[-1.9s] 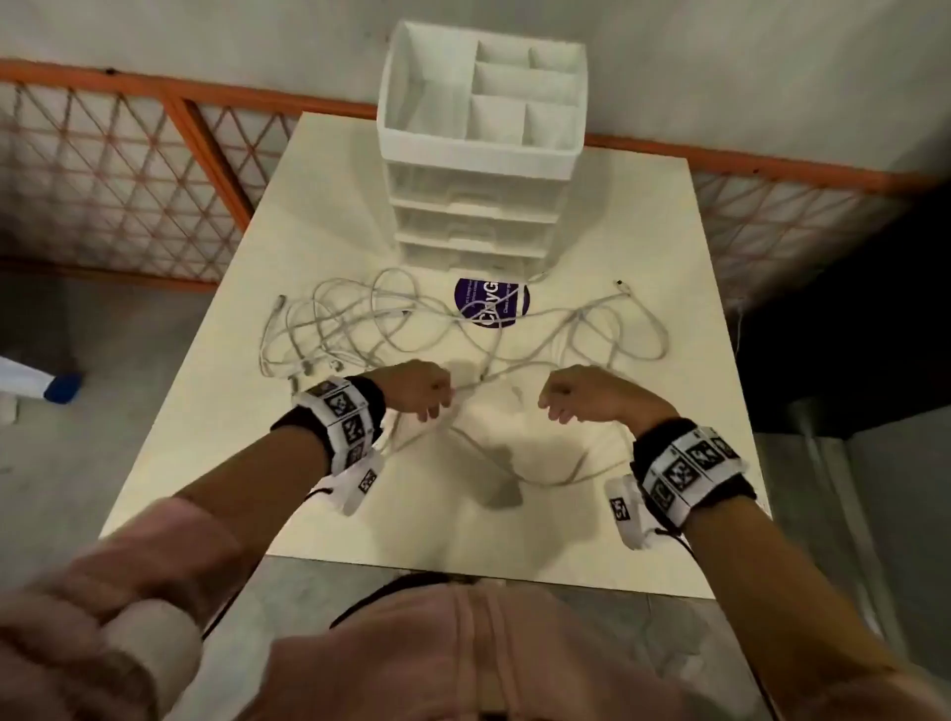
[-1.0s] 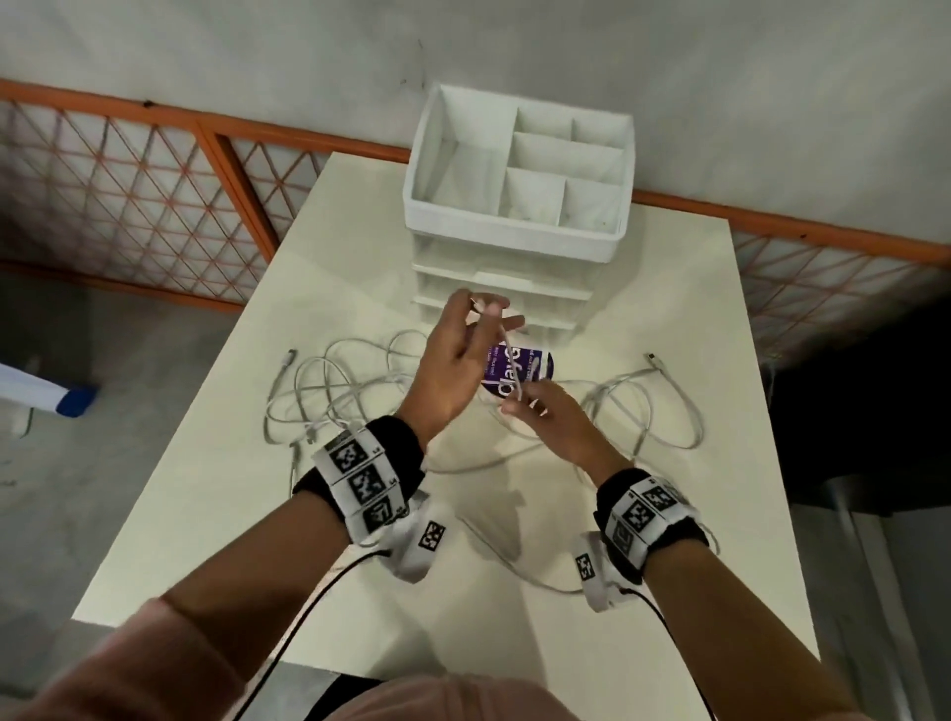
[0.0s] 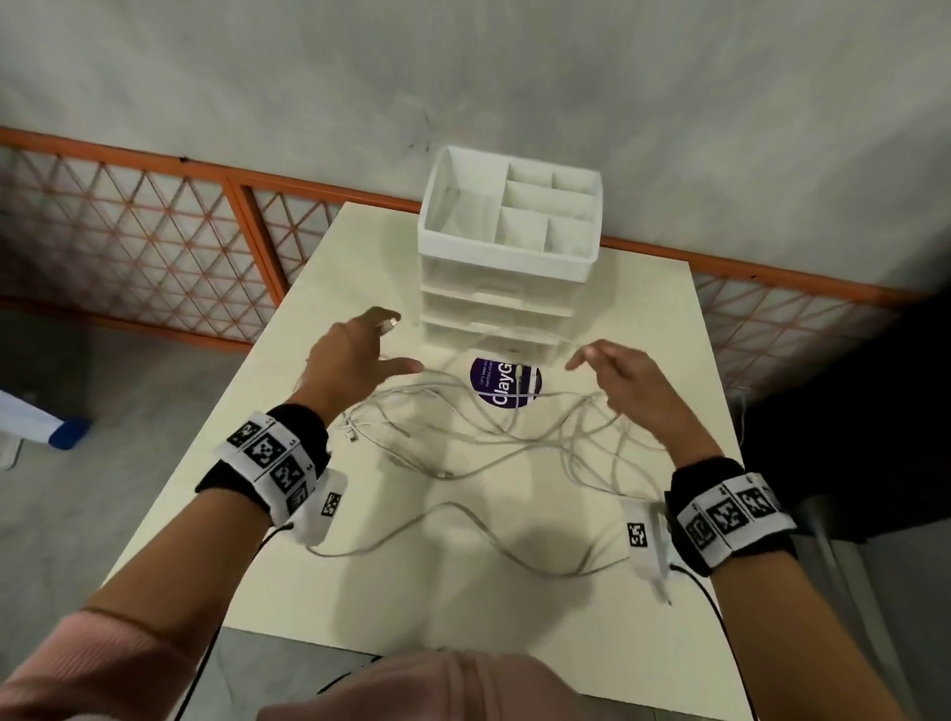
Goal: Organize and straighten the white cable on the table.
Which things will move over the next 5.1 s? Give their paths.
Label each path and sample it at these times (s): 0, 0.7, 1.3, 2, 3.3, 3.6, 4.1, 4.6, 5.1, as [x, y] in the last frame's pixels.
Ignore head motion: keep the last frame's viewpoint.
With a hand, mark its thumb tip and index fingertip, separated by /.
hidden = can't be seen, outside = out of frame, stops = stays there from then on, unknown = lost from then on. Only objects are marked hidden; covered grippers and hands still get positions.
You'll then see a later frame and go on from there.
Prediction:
bunch of white cables: [498, 431] [477, 440] [496, 443] [480, 457] [493, 471] [491, 441] [490, 441] [505, 428] [493, 423]
left hand: [421, 361]/[398, 322] [403, 333]/[392, 359] [416, 440]/[379, 469] [444, 402]/[451, 417] [493, 378]/[514, 391] [467, 314]/[490, 329] [463, 390]/[445, 375] [359, 254]/[354, 268] [485, 369]/[485, 316]
right hand: [585, 351]/[569, 371] [579, 415]/[579, 429] [595, 521]/[610, 540] [545, 420]/[545, 430] [540, 441]/[556, 443] [450, 457]/[458, 442] [518, 342]/[543, 352] [550, 394]/[560, 416] [510, 318]/[513, 347]

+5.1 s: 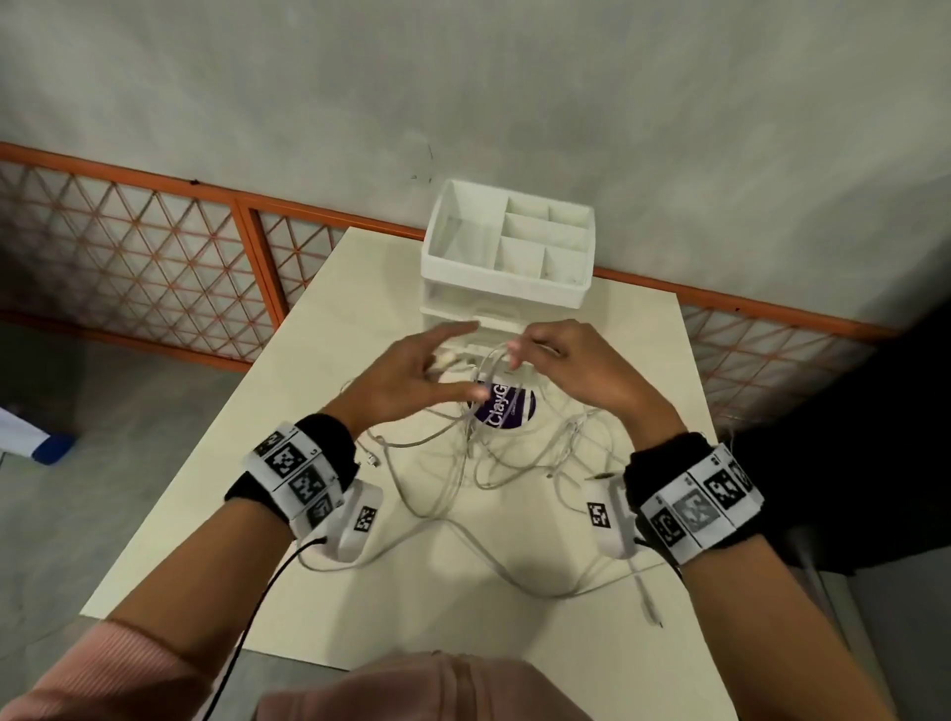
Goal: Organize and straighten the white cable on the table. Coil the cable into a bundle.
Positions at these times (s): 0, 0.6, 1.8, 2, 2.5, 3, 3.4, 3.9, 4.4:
bunch of white cables: [490, 439] [498, 426] [497, 470] [505, 460] [502, 474] [476, 473] [468, 477] [461, 478] [451, 452]
left hand: [485, 386]/[485, 337] [392, 270]/[393, 293] [374, 392]/[366, 407] [391, 391]/[384, 402] [359, 522]/[349, 510] [349, 515]/[359, 503] [368, 480]/[360, 495] [409, 347]/[414, 373] [360, 260]/[376, 309]
right hand: [509, 339]/[511, 366] [537, 400]/[529, 424] [618, 388]/[607, 411] [622, 360]/[606, 384] [553, 559]/[578, 572] [416, 494]/[425, 493] [429, 450]/[435, 449] [422, 437]/[429, 433] [415, 455]/[429, 484]

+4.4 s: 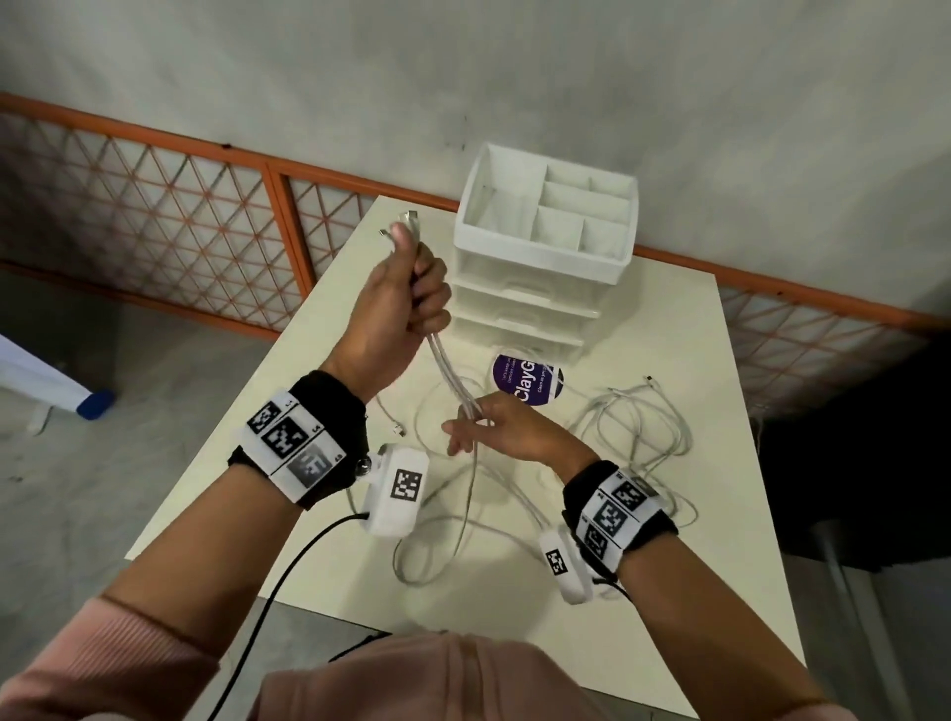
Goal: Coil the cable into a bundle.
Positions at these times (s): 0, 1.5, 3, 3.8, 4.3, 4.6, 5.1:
bunch of white cables: [483, 424] [556, 408] [522, 385] [448, 350] [456, 375] [483, 404] [496, 399]
left hand: [400, 222]/[415, 274] [534, 333]/[531, 338] [457, 274]/[435, 295] [377, 257]/[355, 272] [414, 281]/[389, 301] [480, 343]/[458, 314] [514, 312]/[507, 343]
right hand: [445, 426]/[458, 455] [558, 326]/[551, 329] [548, 379]/[553, 379] [436, 434]/[418, 433] [452, 442]/[442, 432] [491, 391]/[483, 387] [520, 298]/[536, 289]

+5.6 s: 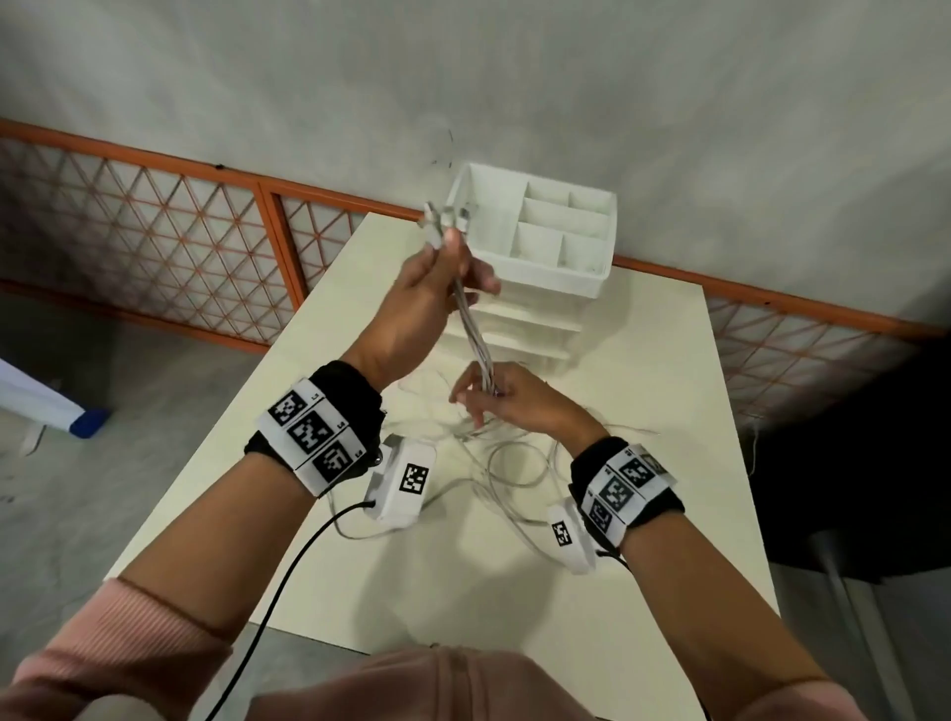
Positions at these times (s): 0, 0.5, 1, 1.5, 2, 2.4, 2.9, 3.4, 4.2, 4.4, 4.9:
bunch of white cables: [490, 401] [532, 416] [559, 398] [544, 425] [538, 389] [548, 421] [529, 439] [528, 397] [500, 417] stops
left hand: [456, 232]/[471, 278] [504, 396]/[486, 374] [451, 270]/[438, 303] [522, 380]/[523, 310] [481, 246]/[481, 262] [394, 310]/[381, 309] [511, 333]/[505, 349] [444, 284]/[427, 295] [530, 330]/[503, 348] [523, 327]/[514, 355] [434, 254]/[434, 296]
right hand: [458, 395]/[455, 402] [522, 369]/[525, 385] [556, 413]/[564, 412] [543, 332]/[550, 379] [546, 378]/[568, 400] [614, 311]/[607, 336] [541, 331]/[540, 345] [571, 416]/[583, 419] [515, 396]/[513, 386] [496, 402]/[496, 397] [598, 418]/[599, 439]

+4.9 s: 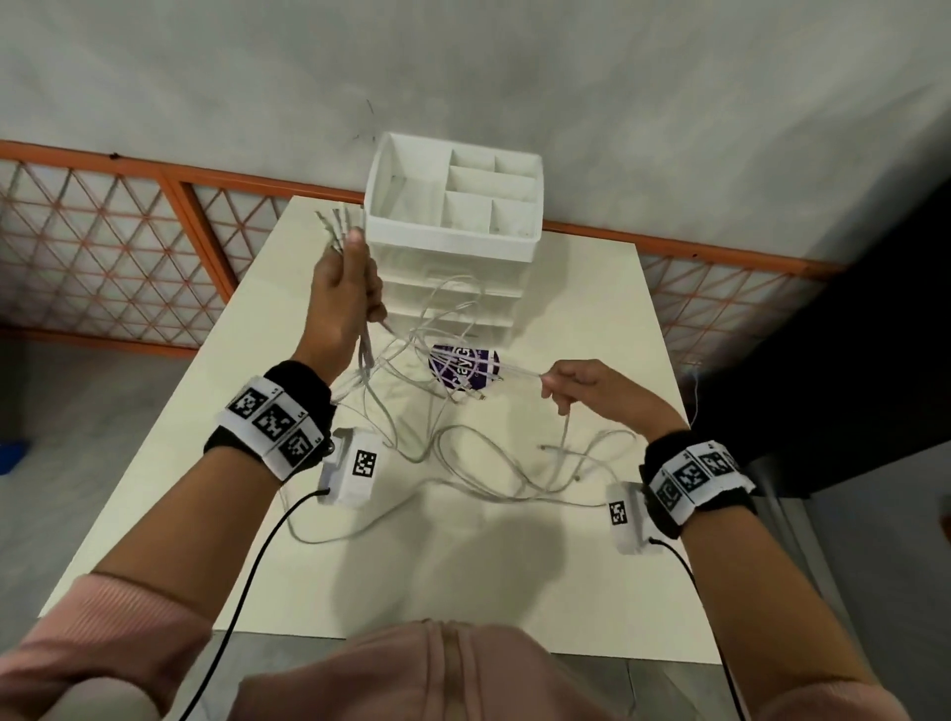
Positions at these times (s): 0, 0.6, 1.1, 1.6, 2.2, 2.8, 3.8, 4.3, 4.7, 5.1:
bunch of white cables: [438, 389] [445, 380] [460, 378] [466, 378] [464, 378] [464, 372] [475, 390] [452, 394] stops
left hand: [356, 227]/[360, 270] [368, 205]/[376, 228] [405, 279]/[391, 289] [463, 277]/[465, 235] [453, 283]/[448, 272] [432, 282]/[421, 267] [466, 330]/[457, 329] [459, 335]/[452, 315] [441, 312]/[436, 324] [466, 319]/[485, 316]
right hand: [542, 377]/[544, 397] [523, 394]/[527, 421] [592, 201]/[560, 225] [489, 304]/[478, 327] [497, 318]/[497, 347] [548, 333]/[545, 324] [493, 316]/[498, 301] [469, 361]/[478, 346] [487, 338]/[494, 329] [448, 300]/[465, 289]

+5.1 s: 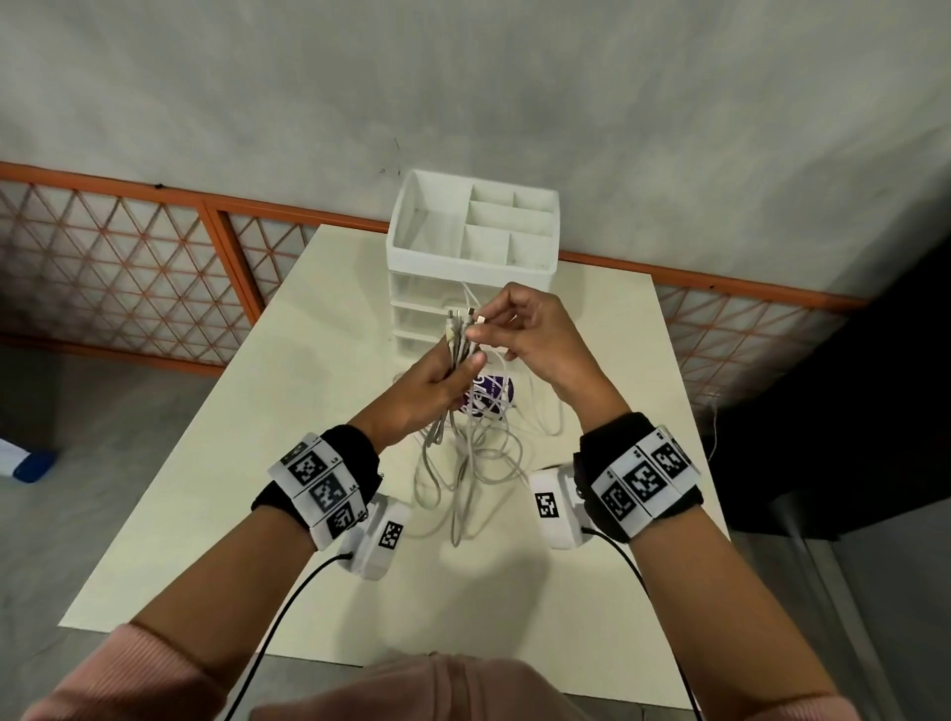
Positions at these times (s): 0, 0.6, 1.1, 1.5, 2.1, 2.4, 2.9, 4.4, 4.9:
bunch of white cables: [464, 416] [443, 394] [468, 379] [476, 364] [468, 368] [456, 385] [448, 273] [446, 365] [455, 383]
left hand: [482, 349]/[500, 346] [405, 252]/[395, 287] [427, 382]/[397, 391] [383, 297]/[357, 321] [410, 334]/[373, 329] [450, 316]/[444, 359] [394, 170]/[415, 190] [370, 253]/[375, 274] [409, 297]/[452, 338]
right hand: [465, 330]/[482, 320] [426, 434]/[444, 440] [453, 357]/[462, 369] [485, 389]/[498, 396] [496, 327]/[502, 355] [447, 335]/[449, 353] [491, 363]/[496, 367] [427, 347]/[437, 362] [436, 298]/[460, 335]

